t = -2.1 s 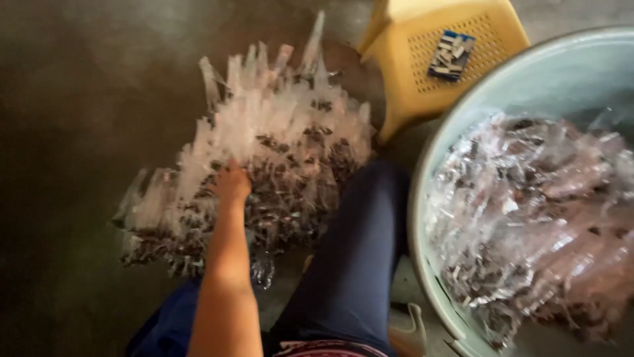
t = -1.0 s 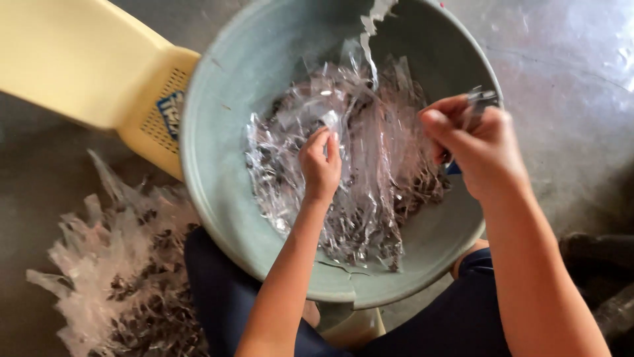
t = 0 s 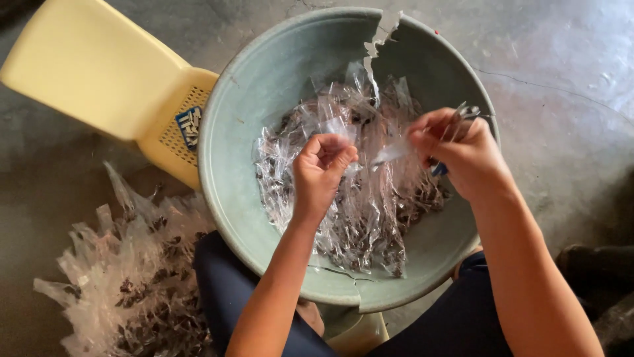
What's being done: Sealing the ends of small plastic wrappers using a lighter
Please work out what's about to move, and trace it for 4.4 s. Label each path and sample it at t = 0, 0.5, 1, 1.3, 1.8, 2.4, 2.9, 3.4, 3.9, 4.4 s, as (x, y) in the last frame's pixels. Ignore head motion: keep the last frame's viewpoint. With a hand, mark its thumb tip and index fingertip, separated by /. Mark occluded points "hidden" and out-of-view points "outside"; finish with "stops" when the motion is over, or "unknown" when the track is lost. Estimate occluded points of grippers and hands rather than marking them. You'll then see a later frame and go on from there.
small blue and silver stapler: (453, 137) (436, 148) (441, 141) (448, 135) (426, 156) (432, 152) (484, 133) (469, 136) (504, 125) (465, 131)
bunch of clear plastic packets: (367, 149) (385, 163) (370, 137) (394, 156) (379, 164) (385, 158) (413, 167) (407, 147) (430, 143) (413, 151)
left hand: (356, 151)/(345, 144) (392, 168)/(372, 152) (360, 151)/(347, 139) (382, 168)/(375, 154) (372, 165)/(380, 170) (383, 169)/(393, 173) (394, 188)/(396, 190) (342, 156)/(346, 159) (354, 167)/(368, 144) (385, 128)/(392, 131)
right hand: (411, 137)/(418, 129) (396, 147)/(399, 138) (402, 143)/(405, 123) (415, 123)/(416, 121) (388, 166)/(388, 147) (394, 162)/(394, 152) (434, 141)/(440, 131) (423, 138)/(427, 134) (451, 126)/(460, 121) (427, 136)/(429, 137)

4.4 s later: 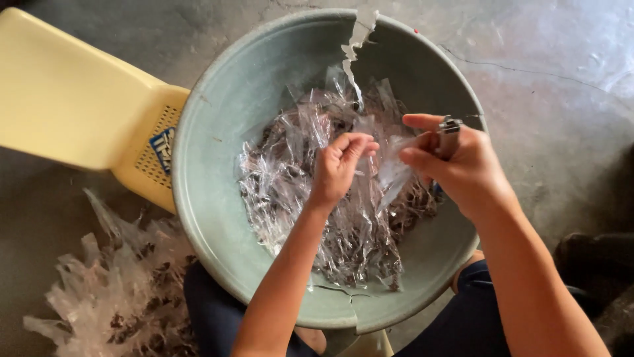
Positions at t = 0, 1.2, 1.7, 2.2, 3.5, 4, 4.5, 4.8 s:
small blue and silver stapler: (446, 146) (404, 147) hidden hidden (420, 158) (428, 155) (434, 165) (425, 174)
bunch of clear plastic packets: (393, 167) (374, 219) (57, 332) hidden hidden hidden hidden hidden
bunch of clear plastic packets: hidden hidden hidden hidden (369, 168) (372, 178) (361, 180) (376, 185)
left hand: (363, 142)/(372, 143) (380, 238)/(382, 244) (95, 340)/(90, 345) (118, 297)/(93, 291) (387, 187)/(377, 177) (366, 182)/(382, 177) (355, 176)/(360, 172) (374, 191)/(380, 196)
right hand: (405, 153)/(408, 154) (386, 115)/(386, 154) unknown

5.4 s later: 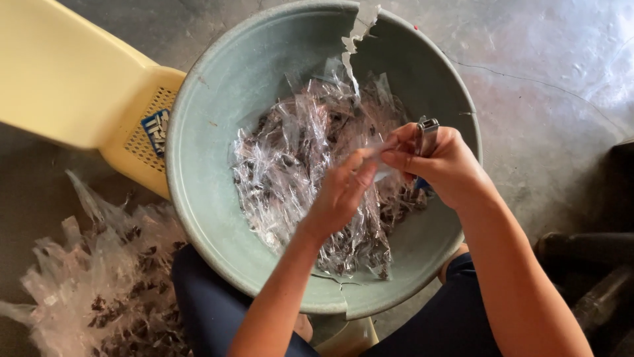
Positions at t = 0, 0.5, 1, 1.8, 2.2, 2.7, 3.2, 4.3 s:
small blue and silver stapler: (425, 147) (519, 124) (463, 132) (415, 146) (426, 148) (425, 142) (413, 151) (422, 137)
bunch of clear plastic packets: (379, 159) (435, 139) (407, 149) (367, 160) (378, 159) (375, 154) (369, 181) hidden
left hand: (401, 185)/(405, 188) (363, 158)/(350, 143) (337, 146)/(332, 146) (358, 160)/(335, 154) (345, 156)/(327, 139) (368, 153)/(368, 148) (378, 207)/(377, 166) (212, 260)/(215, 254)
right hand: (386, 158)/(390, 146) (468, 123)/(483, 114) (419, 135)/(431, 145) (379, 152)/(383, 145) (390, 161)/(396, 154) (389, 154)/(391, 135) (375, 169)/(381, 157) (406, 108)/(404, 132)

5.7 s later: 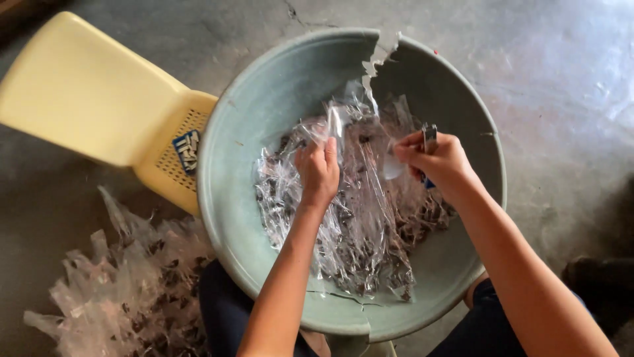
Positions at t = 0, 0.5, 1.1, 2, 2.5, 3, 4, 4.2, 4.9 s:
small blue and silver stapler: (429, 151) (448, 157) (467, 164) (556, 158) (546, 147) (440, 176) (422, 182) (426, 172) (392, 161)
bunch of clear plastic packets: (393, 162) (394, 159) (389, 188) (450, 194) (466, 149) (392, 185) (386, 190) (388, 209) (107, 307)
left hand: (332, 140)/(328, 133) (383, 168)/(385, 162) (372, 172)/(373, 160) (389, 235)/(396, 228) (356, 179)/(359, 177) (381, 171)/(376, 145) (392, 190)/(398, 213) (396, 208)/(399, 223) (129, 318)/(112, 318)
right hand: (400, 151)/(405, 147) (413, 151)/(409, 138) (422, 170)/(425, 152) (492, 152)/(506, 146) (491, 137)/(509, 133) (407, 186)/(405, 164) (408, 155)/(395, 152) (418, 141)/(391, 166) (373, 165)/(373, 169)

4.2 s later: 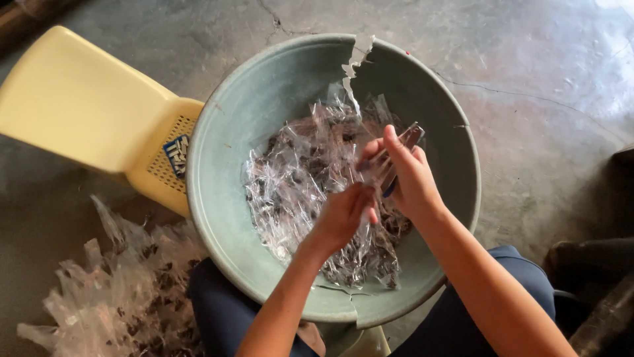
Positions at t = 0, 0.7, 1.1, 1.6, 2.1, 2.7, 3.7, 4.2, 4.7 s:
small blue and silver stapler: (396, 157) (373, 155) (394, 150) (435, 142) (444, 141) (421, 144) (415, 150) (434, 143) (396, 160)
bunch of clear plastic packets: (365, 193) (103, 311) hidden hidden hidden hidden hidden hidden hidden
bunch of clear plastic packets: hidden hidden hidden (378, 143) (389, 162) (366, 169) (369, 162) (390, 165) (359, 180)
left hand: (372, 192)/(376, 207) (125, 321)/(108, 322) (143, 279)/(118, 269) (365, 174)/(341, 175) (332, 141)/(336, 137) (345, 156)/(348, 157) (356, 175)/(365, 146) (340, 202)/(373, 179) (325, 158)/(353, 170)
right hand: (386, 128)/(365, 154) (355, 160)/(356, 163) (297, 162)/(301, 160) (399, 140)/(398, 140) (406, 139)/(405, 137) (383, 139)/(387, 140) (384, 157)/(378, 140) (401, 148)/(397, 136) (364, 182)/(360, 160)

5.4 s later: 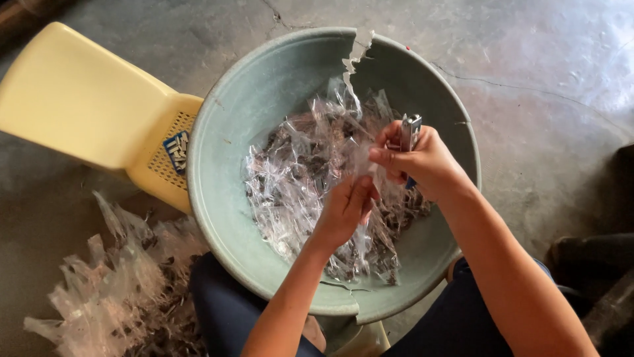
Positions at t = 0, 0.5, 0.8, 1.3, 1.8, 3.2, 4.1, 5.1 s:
small blue and silver stapler: (409, 147) (379, 158) (394, 142) (376, 171) (402, 166) (406, 156) (426, 155) (482, 127)
bunch of clear plastic packets: (364, 169) (357, 188) (338, 213) (110, 343) hidden hidden hidden hidden
bunch of clear plastic packets: hidden hidden hidden hidden (373, 175) (365, 169) (378, 165) (426, 140)
left hand: (367, 180)/(380, 201) (365, 194)/(371, 213) (307, 244)/(317, 252) (130, 351)/outside (308, 207)/(290, 205) (373, 166)/(358, 165) (363, 151)/(374, 163) (390, 217)/(390, 205)
right hand: (372, 153)/(381, 141) (362, 127)/(356, 159) (383, 114)/(382, 147) (363, 177)/(375, 180) (382, 170)/(384, 174) (372, 162)/(373, 154) (390, 161)/(389, 137) (430, 120)/(437, 123)

